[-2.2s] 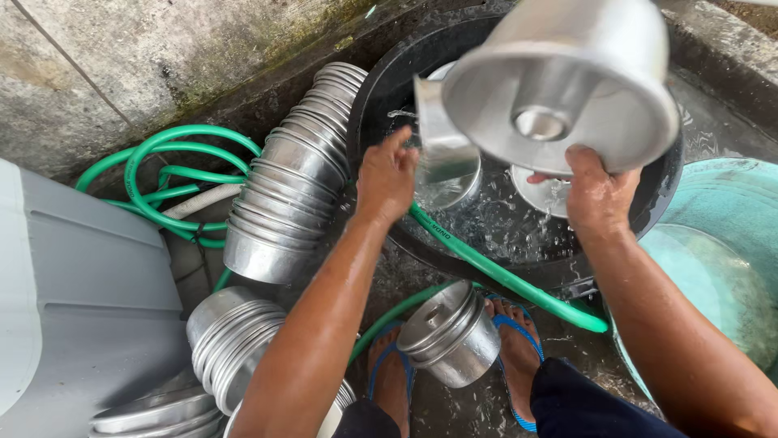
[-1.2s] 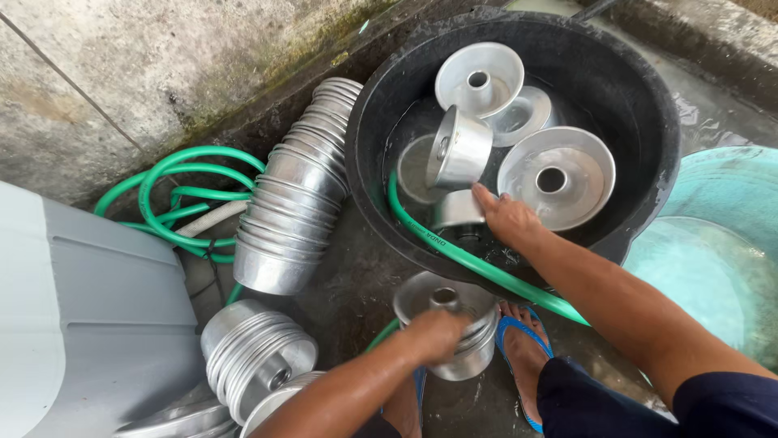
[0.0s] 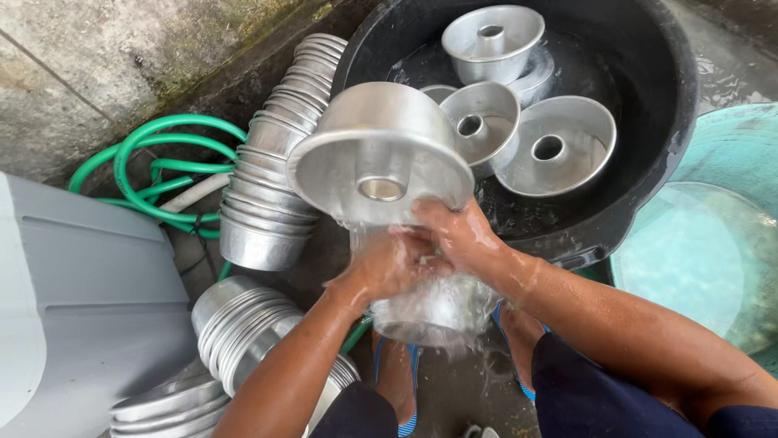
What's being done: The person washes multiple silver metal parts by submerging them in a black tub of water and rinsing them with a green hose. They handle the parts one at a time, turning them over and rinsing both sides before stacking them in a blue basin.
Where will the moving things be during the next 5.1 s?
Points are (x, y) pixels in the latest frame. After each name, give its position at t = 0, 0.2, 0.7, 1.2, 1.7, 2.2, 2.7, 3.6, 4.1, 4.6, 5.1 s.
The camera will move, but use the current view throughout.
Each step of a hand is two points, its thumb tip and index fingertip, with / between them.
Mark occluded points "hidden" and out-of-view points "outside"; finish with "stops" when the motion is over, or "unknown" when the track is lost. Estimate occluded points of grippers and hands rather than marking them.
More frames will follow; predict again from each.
large silver ring pan: (381, 158) (388, 134) (519, 52) (476, 170) (464, 182) (460, 181) (461, 184) (454, 180) (439, 127) (344, 163) (467, 183)
silver ring pan: (432, 304) (403, 278) (390, 180) (430, 308) (483, 337) outside outside (475, 428) stops
stack of nested silver ring pans: (243, 331) (243, 331) (243, 331) (243, 331) (243, 331) (243, 331) (243, 331) (277, 318) (415, 297) (384, 291) (355, 259)
left hand: (428, 271)/(433, 256) (411, 216)/(407, 212) (418, 234)/(409, 215) (442, 390)/(463, 371) (470, 408)/(493, 403) outside outside (267, 323)/(281, 281) (391, 253)/(402, 240) (369, 242)/(363, 221) (326, 231)/(330, 225)
right hand: (421, 211)/(436, 161) (435, 171)/(470, 112) (515, 123)/(506, 104) (527, 175)/(525, 139) (507, 188)/(506, 153) (501, 188)/(500, 148) (501, 186)/(500, 151) (497, 188)/(498, 174) (458, 176)/(446, 163) (393, 196)/(413, 146) (502, 178)/(493, 140)

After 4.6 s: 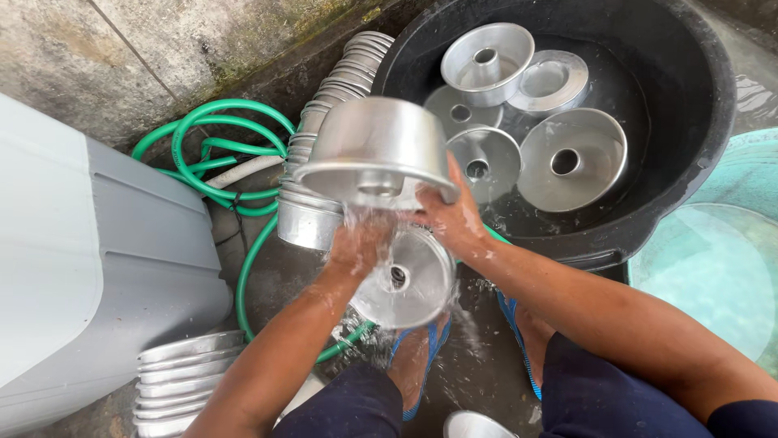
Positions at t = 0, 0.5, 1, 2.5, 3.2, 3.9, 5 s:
large silver ring pan: (377, 152) (492, 186) (502, 190) (384, 54) (587, 133) stops
stack of nested silver ring pans: (401, 277) (377, 244) (375, 252) (410, 268) stops
large silver ring pan: hidden hidden hidden (397, 227) (381, 205) (378, 166) (538, 180)
small silver ring pan: hidden hidden hidden hidden hidden (345, 180) (341, 119)
left hand: (392, 235)/(388, 215) (352, 220)/(356, 214) (331, 245)/(339, 241) (358, 184)/(358, 174) (366, 140)/(341, 140) (370, 168)/(330, 126) (382, 156)/(338, 99)
right hand: (419, 190)/(443, 146) (528, 186)/(522, 148) (532, 200)/(527, 157) (419, 110)/(420, 93) (390, 224)/(406, 220) (384, 183)/(410, 194) (476, 198)/(491, 193)

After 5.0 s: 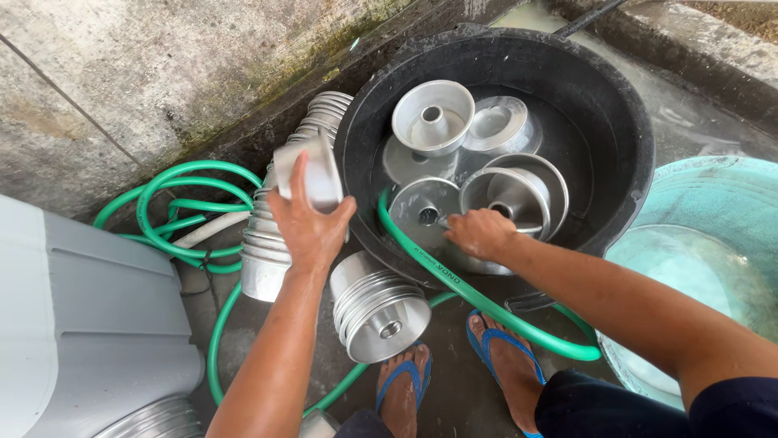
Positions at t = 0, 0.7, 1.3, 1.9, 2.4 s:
large silver ring pan: (502, 213) (514, 206) (520, 216) (491, 215) (480, 227)
small silver ring pan: (308, 174) (403, 184) (414, 181) (405, 173) (405, 173)
left hand: (351, 205)/(304, 155) (427, 235)/(406, 181) (437, 237)/(434, 195) (439, 229)/(433, 210) (448, 190)/(444, 206)
right hand: (446, 235)/(461, 229) (457, 208)/(460, 211) (476, 270)/(478, 266) (481, 277)/(495, 266) (478, 175)/(483, 185)

